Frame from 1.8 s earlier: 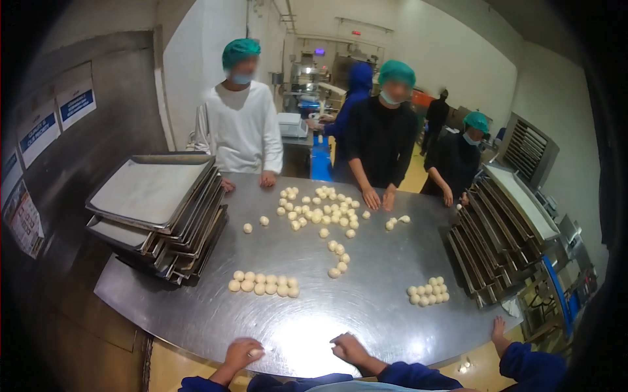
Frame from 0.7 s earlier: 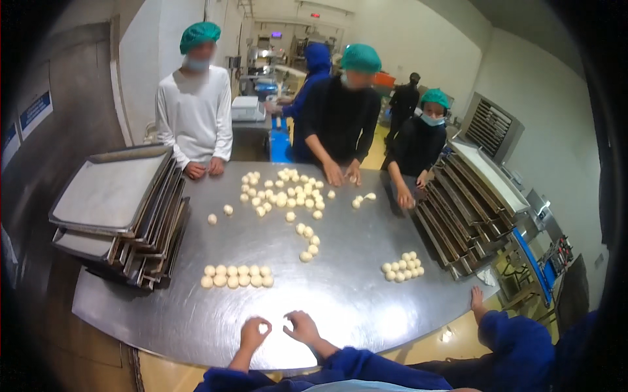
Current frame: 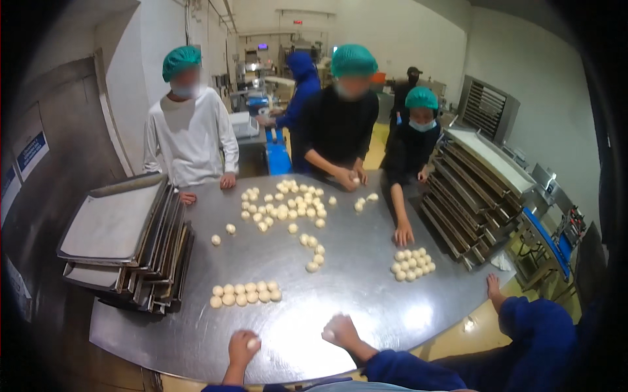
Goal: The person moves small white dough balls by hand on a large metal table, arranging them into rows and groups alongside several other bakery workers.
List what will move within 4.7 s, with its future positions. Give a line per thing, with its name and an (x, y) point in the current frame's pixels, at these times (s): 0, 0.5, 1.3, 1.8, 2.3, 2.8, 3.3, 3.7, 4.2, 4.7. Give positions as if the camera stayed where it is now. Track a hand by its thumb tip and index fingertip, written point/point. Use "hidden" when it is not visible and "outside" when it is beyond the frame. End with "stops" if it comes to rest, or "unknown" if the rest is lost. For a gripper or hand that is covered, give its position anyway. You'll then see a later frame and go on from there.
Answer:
small white dough ball: (253, 344) (258, 338) (264, 356) (263, 352) (263, 345) (258, 344) (300, 279) (285, 293) stops
small white dough ball: (328, 335) (317, 326) (323, 343) (319, 337) (314, 332) (264, 338) (274, 309) (283, 285) stops
small white dough ball: (312, 267) (312, 267) (312, 267) (312, 267) (312, 267) (312, 267) (312, 267) (324, 264) (313, 262) (279, 301)
small white dough ball: (318, 260) (318, 260) (318, 260) (318, 260) (318, 260) (318, 260) (318, 260) (318, 260) (320, 255) (288, 301)
left hand: (258, 344)/(256, 340) (263, 336)/(260, 332) (270, 354)/(268, 350) (271, 352)/(268, 348) (259, 359)/(243, 336) (225, 363)/(219, 352) (226, 364)/(224, 358) (226, 365)/(227, 359) (215, 370)/(212, 362) (231, 329)/(240, 323)
right hand: (325, 334)/(328, 331) (315, 325)/(318, 321) (320, 346)/(321, 344) (317, 337)/(320, 336) (318, 337)/(314, 326) (273, 360)/(257, 341) (308, 264)/(312, 267) (317, 270)/(325, 266) (310, 266)/(317, 256) (283, 310)/(281, 294)

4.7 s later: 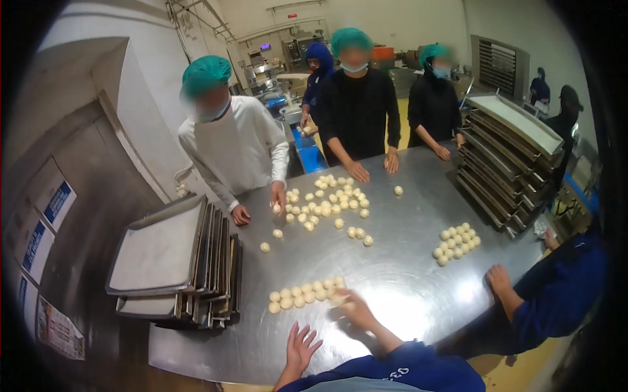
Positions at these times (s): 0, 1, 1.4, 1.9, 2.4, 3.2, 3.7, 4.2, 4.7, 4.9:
small white dough ball: (336, 299) (287, 359) (287, 360) (286, 361) (291, 355) (309, 354) (303, 356) (302, 350) (299, 346) (313, 330)
small white dough ball: (345, 298) hidden hidden hidden (372, 339) (347, 347) hidden hidden hidden (345, 326)
left hand: (291, 331)/(298, 324) (296, 355)/(293, 347) (304, 365)/(304, 362) (291, 362)/(291, 357) (297, 356)/(297, 351) (317, 354)/(316, 351) (312, 353)/(312, 350) (308, 351)/(308, 346) (305, 347)/(303, 342) (321, 334)/(319, 331)
right hand: (340, 306)/(337, 291) (359, 334)/(357, 323) (350, 348)/(348, 341) (352, 342)/(351, 336) (369, 337)/(370, 328) (343, 347)/(344, 345) (354, 343)/(357, 341) (358, 343)/(358, 340) (362, 337)/(365, 335) (342, 327)/(345, 327)

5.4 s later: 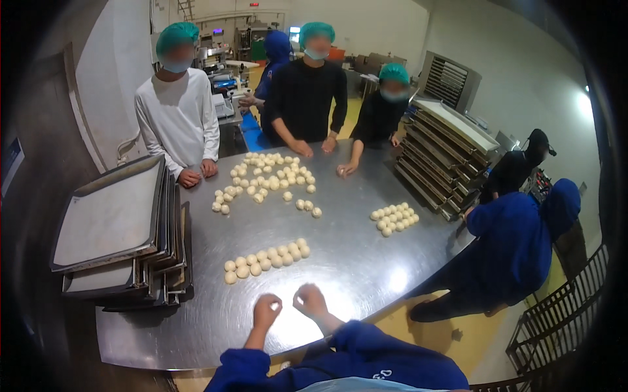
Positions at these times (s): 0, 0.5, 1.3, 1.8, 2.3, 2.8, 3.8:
small white dough ball: (275, 306) (280, 308) (268, 310) (303, 259) (317, 245) stops
small white dough ball: (300, 300) (303, 301) (273, 301) (311, 256) (314, 236) stops
small white dough ball: (317, 212) (317, 212) (317, 212) (317, 212) (317, 212) (313, 203) (316, 290)
small white dough ball: (308, 206) (308, 206) (308, 206) (308, 206) (308, 206) (307, 205) (293, 300)
left hand: (280, 307)/(279, 303) (284, 309)/(281, 299) (272, 317)/(255, 290) (250, 319)/(242, 299) (250, 323)/(242, 305) (248, 327)/(240, 312) (298, 301)/(296, 297)
right hand: (296, 300)/(300, 300) (300, 303)/(300, 297) (280, 314)/(269, 301) (300, 263)/(302, 251) (309, 235)/(314, 229) (306, 209)/(307, 205) (308, 298)/(307, 293)

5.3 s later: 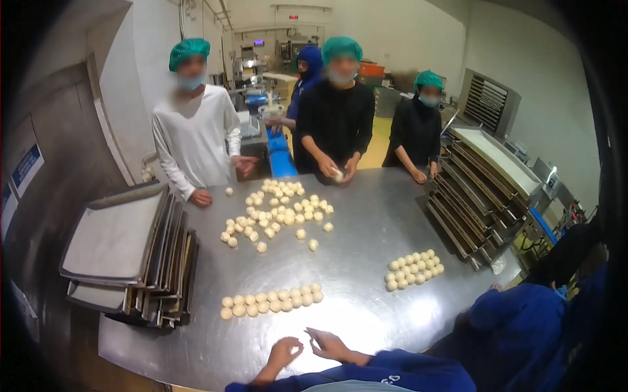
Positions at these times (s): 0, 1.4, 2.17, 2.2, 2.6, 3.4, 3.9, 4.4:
small white dough ball: (313, 341) (319, 349) (329, 334) (328, 332) (306, 335) (316, 299) (326, 285) (326, 285)
small white dough ball: (294, 349) (299, 349) (281, 347) (282, 347) (282, 347) (308, 303) (329, 295) (329, 295)
small white dough ball: (313, 244) (313, 244) (313, 244) (313, 244) (313, 244) (313, 244) (313, 244) (299, 233)
left hand: (301, 349)/(300, 346) (304, 347)/(304, 343) (288, 354)/(277, 333) (287, 355)/(273, 332) (223, 363)/(205, 351) (219, 362)/(205, 350) (221, 366)/(207, 354) (224, 364)/(213, 356)
right hand: (312, 346)/(307, 328) (314, 350)/(315, 346) (327, 341)/(325, 333) (326, 340)/(325, 332) (304, 340)/(302, 328) (303, 310)/(304, 302) (325, 274)/(338, 264) (296, 237)/(299, 227)

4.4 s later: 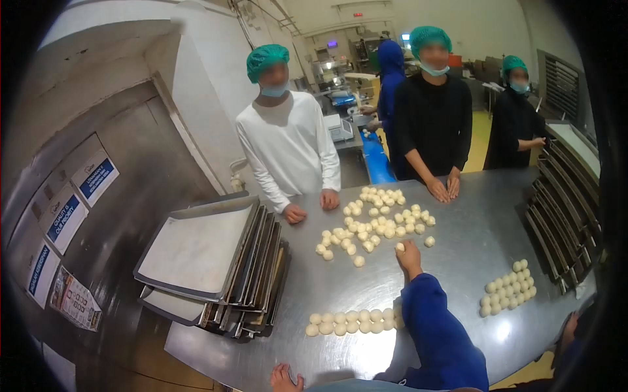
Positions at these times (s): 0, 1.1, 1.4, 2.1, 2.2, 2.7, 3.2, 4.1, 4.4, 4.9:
small white dough ball: (400, 247) (368, 369) (341, 359) (363, 369) hidden hidden hidden hidden (345, 360) (348, 370)
left hand: (298, 375)/(288, 365) (374, 370)/(375, 365) (345, 354)/(345, 350) (368, 367)/(367, 363) (352, 373)/(354, 368) (356, 367)/(357, 361) (353, 380)/(355, 374) (350, 369)/(356, 362) (354, 360)/(354, 351) (354, 368)/(351, 365)
right hand: (396, 250)/(400, 239) (378, 374)/(379, 368) (405, 359)/(407, 350) (386, 369)/(384, 357) (398, 369)/(395, 360) (401, 364)/(398, 355) (403, 365)/(400, 357) (405, 363)/(401, 353) (412, 351)/(413, 345) (399, 359)/(407, 347)

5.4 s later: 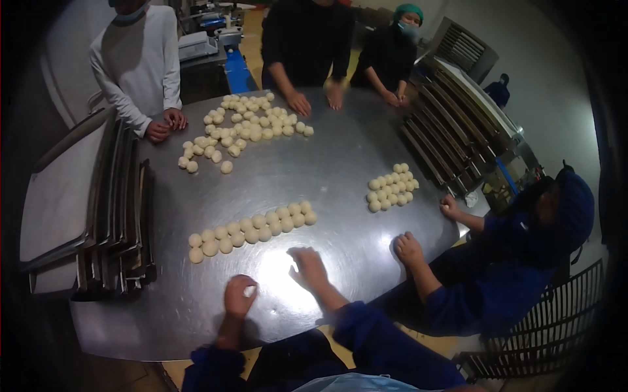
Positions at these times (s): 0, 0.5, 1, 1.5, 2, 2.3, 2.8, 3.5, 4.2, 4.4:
small white dough ball: (249, 291) (261, 286) (258, 292) (256, 300) (249, 289) (245, 289) (247, 288) (333, 196) hidden hidden
small white dough ball: hidden (297, 269) (293, 280) (295, 294) (316, 278) (308, 270) (255, 276) hidden hidden hidden
small white dough ball: (227, 167) (227, 167) (227, 167) (227, 167) (227, 167) (227, 167) (227, 167) (227, 167) (227, 167) (241, 146)
left hand: (257, 290)/(253, 286) (268, 287)/(266, 284) (263, 290)/(263, 287) (262, 299)/(262, 296) (257, 296)/(249, 275) (249, 296)/(238, 273) (250, 298)/(236, 270) (228, 303)/(224, 280) (238, 310)/(229, 291) (238, 308)/(230, 292)
right hand: (292, 266)/(290, 253) (292, 269)/(295, 267) (289, 280)/(290, 277) (290, 293)/(291, 291) (311, 283)/(311, 269) (303, 276)/(303, 266) (259, 292)/(244, 275) (328, 200)/(335, 191) (220, 173)/(234, 149) (219, 165)/(232, 147)

